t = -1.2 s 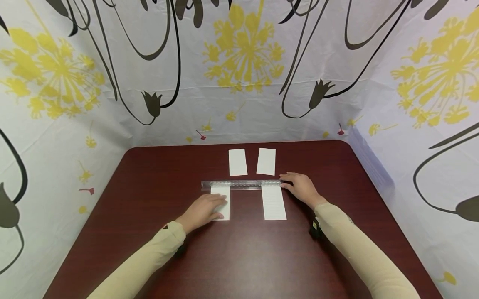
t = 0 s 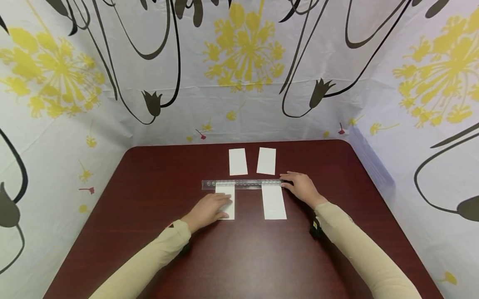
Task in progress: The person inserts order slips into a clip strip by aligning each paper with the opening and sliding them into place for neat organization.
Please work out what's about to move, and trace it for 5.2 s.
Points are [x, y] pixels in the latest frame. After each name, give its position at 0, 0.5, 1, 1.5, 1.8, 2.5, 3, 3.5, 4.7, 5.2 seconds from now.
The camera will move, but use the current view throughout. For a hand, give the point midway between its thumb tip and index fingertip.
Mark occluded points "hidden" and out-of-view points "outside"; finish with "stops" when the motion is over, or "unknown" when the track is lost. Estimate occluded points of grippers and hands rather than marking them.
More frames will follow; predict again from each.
white paper order slip: [225, 201] [227, 201] [228, 201] [229, 201] [231, 200] [234, 200] [236, 200] [239, 200] stops

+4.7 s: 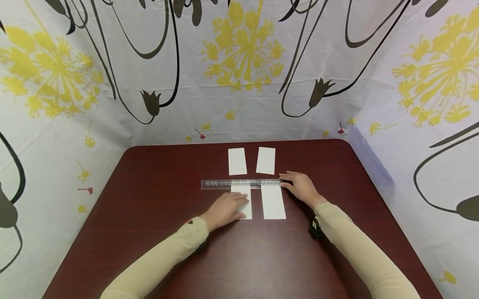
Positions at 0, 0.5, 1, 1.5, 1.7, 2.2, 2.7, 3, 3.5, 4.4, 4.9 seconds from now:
white paper order slip: [241, 199] [242, 199] [245, 199] [246, 199] [246, 199] [248, 199] [250, 199] stops

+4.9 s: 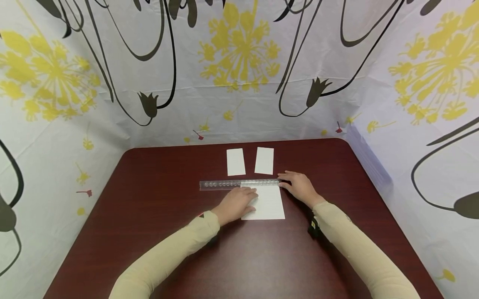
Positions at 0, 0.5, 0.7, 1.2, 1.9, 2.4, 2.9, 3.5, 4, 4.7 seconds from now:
left hand: [261, 201] [254, 178] [251, 173] [241, 161] [232, 162] [233, 163] [234, 163] [233, 161] [232, 159] [231, 156]

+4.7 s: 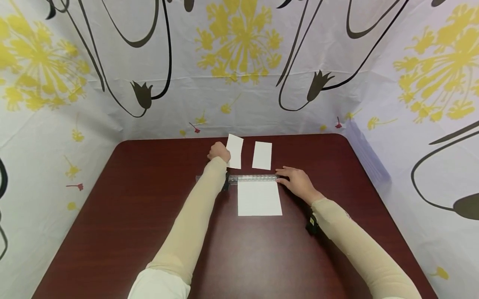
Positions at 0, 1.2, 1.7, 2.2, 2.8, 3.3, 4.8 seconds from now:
white paper order slip: [234, 151] [212, 151] [206, 153] [196, 158] [188, 164] [183, 174] [180, 193]
left hand: [229, 151] [205, 152] [200, 154] [190, 159] [182, 166] [177, 174] [175, 195]

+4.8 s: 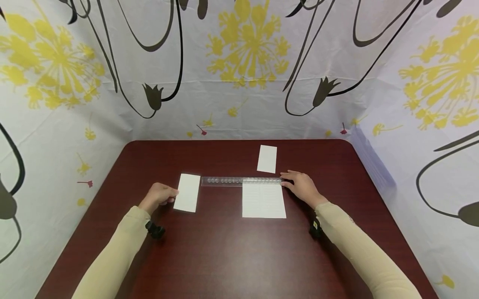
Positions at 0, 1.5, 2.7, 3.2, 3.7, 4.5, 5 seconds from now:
white paper order slip: [187, 193] [195, 196] [198, 198] stops
left hand: [182, 195] [188, 197] [190, 192] [206, 204] stops

